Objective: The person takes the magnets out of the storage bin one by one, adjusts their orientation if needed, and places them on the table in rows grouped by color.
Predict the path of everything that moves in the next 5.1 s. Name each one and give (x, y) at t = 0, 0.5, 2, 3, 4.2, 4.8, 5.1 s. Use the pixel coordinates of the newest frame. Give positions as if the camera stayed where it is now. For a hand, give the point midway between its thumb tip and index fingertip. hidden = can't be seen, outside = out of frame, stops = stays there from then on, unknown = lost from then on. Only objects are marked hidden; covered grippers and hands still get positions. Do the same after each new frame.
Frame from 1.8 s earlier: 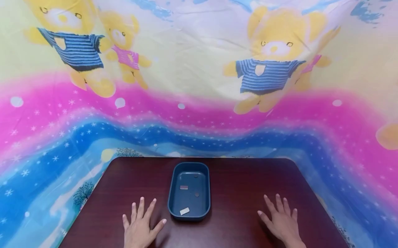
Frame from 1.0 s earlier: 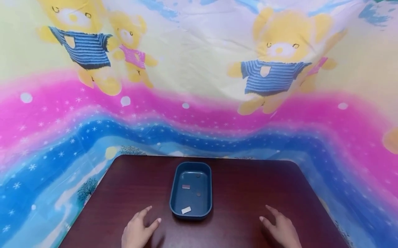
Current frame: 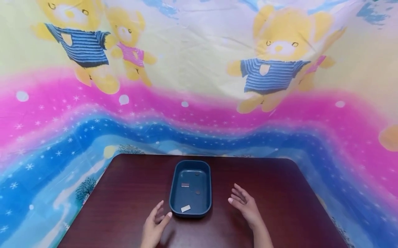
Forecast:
blue-gray rectangular magnet: (185, 185) (185, 185) (185, 185) (185, 185) (186, 193) (185, 188) (184, 187)
left hand: (169, 208) (174, 203) (178, 207) (178, 211) stops
right hand: (234, 193) (221, 185) (187, 176) (188, 191) (190, 196) (188, 192) (188, 191)

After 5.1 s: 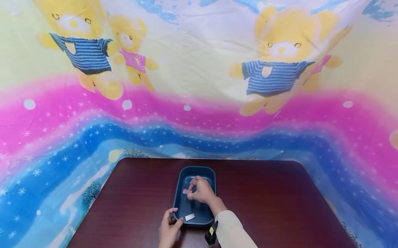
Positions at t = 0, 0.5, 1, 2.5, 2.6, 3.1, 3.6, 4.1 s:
blue-gray rectangular magnet: (187, 192) (189, 188) (200, 193) (228, 188) stops
right hand: (191, 195) (193, 191) (204, 196) (232, 191) (233, 191) (233, 192) (232, 190) (232, 189)

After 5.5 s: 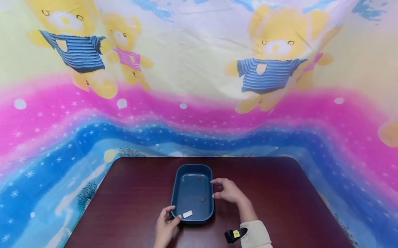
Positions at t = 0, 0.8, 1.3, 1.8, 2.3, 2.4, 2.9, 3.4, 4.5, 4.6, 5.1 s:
shiny pinkish rectangular magnet: (187, 214) (187, 214) (187, 214) (186, 214) (185, 209) (184, 207) (185, 208) (186, 206) (184, 201) (185, 202) (196, 198)
right hand: (213, 190) (195, 202) (192, 206) (191, 213) (190, 210) (189, 207) (189, 211) (189, 209) (188, 203) (189, 204) (200, 201)

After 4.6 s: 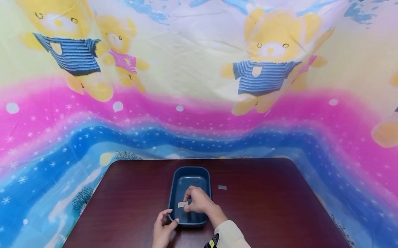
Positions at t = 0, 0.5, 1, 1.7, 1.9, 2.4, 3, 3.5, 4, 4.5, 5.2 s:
shiny pinkish rectangular magnet: (182, 205) (194, 201) (209, 194) (227, 192) (233, 193) (245, 193) (251, 192) (251, 189) (251, 188) (250, 188) hidden
right hand: (187, 207) (197, 204) (213, 197) (231, 195) (238, 196) (250, 196) (255, 196) (255, 190) (255, 190) (256, 189) (247, 180)

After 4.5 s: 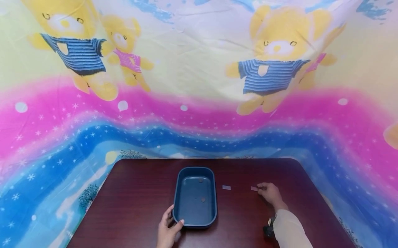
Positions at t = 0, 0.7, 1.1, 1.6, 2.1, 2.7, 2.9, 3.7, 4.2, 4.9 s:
small round magnet: (201, 180) (201, 180) (201, 180) (201, 180) (201, 180) (201, 180) (201, 180) hidden hidden (196, 187)
right hand: (261, 190) (251, 180) (243, 180) (232, 178) (222, 177) (211, 177) (208, 176) (200, 180) (200, 184) (195, 190)

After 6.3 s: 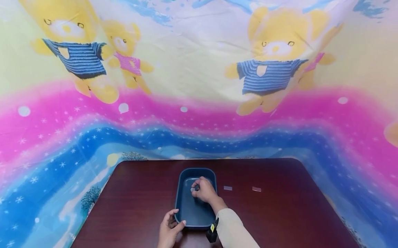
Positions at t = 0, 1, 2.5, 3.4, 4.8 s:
small round magnet: (193, 189) (201, 199) (229, 214) (229, 213) hidden
right hand: (194, 192) (201, 201) (230, 216) (230, 214) (203, 197)

